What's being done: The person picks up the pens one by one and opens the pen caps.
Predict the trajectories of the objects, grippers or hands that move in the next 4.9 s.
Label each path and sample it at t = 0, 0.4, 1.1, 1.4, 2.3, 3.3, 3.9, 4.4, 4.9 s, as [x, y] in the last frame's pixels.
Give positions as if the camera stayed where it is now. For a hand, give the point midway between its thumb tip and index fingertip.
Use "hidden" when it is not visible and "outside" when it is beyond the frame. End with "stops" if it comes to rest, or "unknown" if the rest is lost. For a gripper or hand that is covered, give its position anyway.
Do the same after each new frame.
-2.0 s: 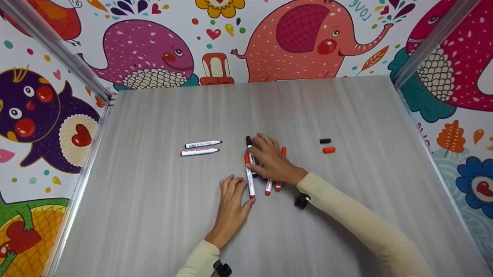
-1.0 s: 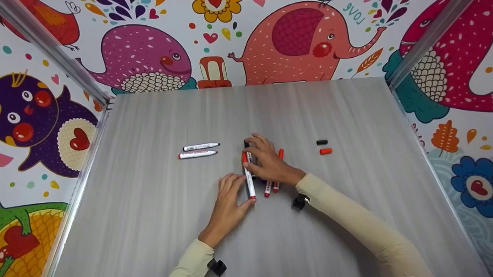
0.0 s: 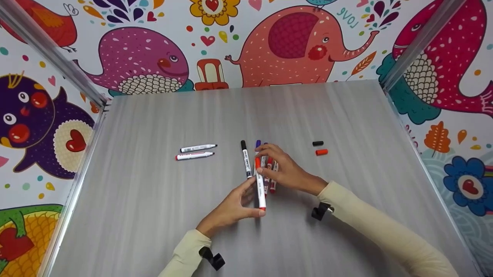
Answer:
white marker with red end: [260, 189] [256, 189] [252, 187] [251, 182] [249, 177] [249, 176] [242, 176] [231, 174] [218, 176]
red marker cap: [258, 163] [259, 163] [264, 167] [266, 168] [269, 175] hidden [276, 161] [286, 163] [290, 166]
left hand: [262, 195] [258, 190] [257, 187] [257, 185] [258, 179] [262, 177] [250, 178] [239, 177] [224, 180]
right hand: [255, 167] [256, 168] [259, 170] [259, 173] [260, 181] [260, 180] [270, 170] [278, 169] [285, 172]

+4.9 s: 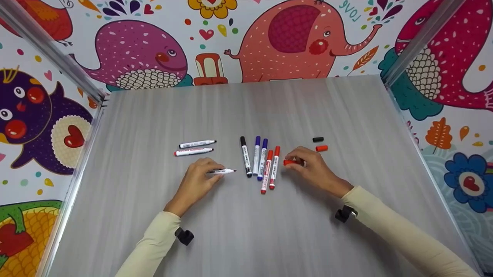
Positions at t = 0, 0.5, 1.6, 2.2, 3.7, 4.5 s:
white marker with red end: [217, 172] [201, 171] [195, 165] [195, 163] [195, 159] [193, 158]
red marker cap: [290, 162] [305, 160] [324, 152] [322, 152] stops
left hand: [223, 177] [207, 174] [201, 168] [200, 166] [206, 163] [226, 174]
right hand: [285, 169] [301, 167] [321, 156] [319, 157] [310, 152] [284, 153]

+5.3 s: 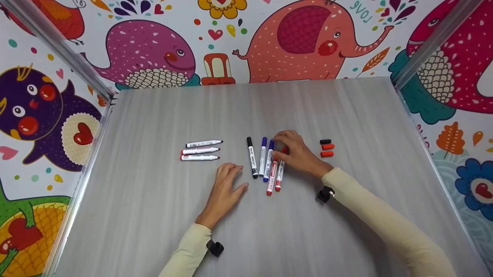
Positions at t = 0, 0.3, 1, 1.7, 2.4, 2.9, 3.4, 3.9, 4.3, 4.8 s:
white marker with black end: [252, 158] [252, 158] [252, 158] [252, 158] [252, 161] [256, 165] [259, 177] [258, 183] [254, 177] [257, 176]
black marker cap: [250, 142] [250, 142] [250, 142] [250, 142] [249, 144] [251, 146] [258, 154] [267, 160] [273, 166] [274, 172]
left hand: [245, 179] [248, 178] [251, 174] [254, 174] [255, 173] [256, 176] [261, 185] stops
right hand: [272, 151] [267, 148] [254, 151] [249, 149] [247, 151] [248, 152] [255, 160] [259, 168] [263, 176] [265, 179]

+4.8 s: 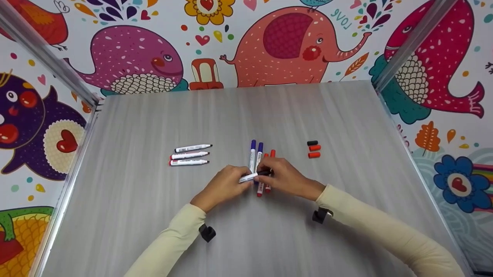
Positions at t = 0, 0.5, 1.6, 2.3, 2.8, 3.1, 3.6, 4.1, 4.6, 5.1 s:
white marker with black end: [246, 178] [247, 178] [246, 176] [244, 178] [243, 178] [244, 178] [228, 172] [216, 170] [202, 172] [193, 173]
black marker cap: [263, 173] [268, 176] hidden hidden hidden hidden [287, 161] [295, 159] [306, 159] [308, 161]
left hand: [252, 184] [257, 183] [259, 179] [255, 181] [254, 181] [255, 181] [235, 176] [223, 175] [208, 176] [198, 177]
right hand: [255, 181] [257, 183] [259, 182] [255, 183] [256, 183] [257, 183] [281, 168] [291, 165] [303, 164] [305, 167]

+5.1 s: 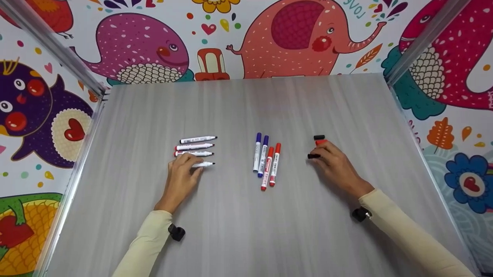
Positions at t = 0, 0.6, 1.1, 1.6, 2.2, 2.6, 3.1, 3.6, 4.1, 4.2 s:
black marker cap: [313, 156] [321, 153] [323, 153] [321, 152] stops
left hand: [202, 169] [198, 167] [199, 164] [200, 162] [201, 160] [210, 160] [229, 166] [244, 167] [251, 171] [251, 171]
right hand: [311, 162] [318, 158] [321, 157] [321, 157] [317, 154] [299, 151] [281, 150] [269, 148] [262, 145] [261, 145]

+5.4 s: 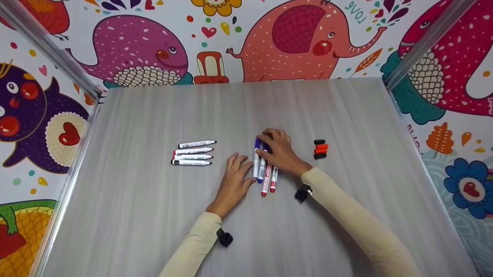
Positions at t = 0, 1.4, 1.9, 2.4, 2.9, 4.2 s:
white marker with blue cap: [257, 158] [262, 171] [264, 175] [257, 179] [260, 176] [263, 178]
left hand: [255, 174] [263, 184] [263, 185] [261, 185] [262, 185] [267, 184]
right hand: [257, 147] [262, 155] [263, 157] [264, 165] [266, 174] [267, 183]

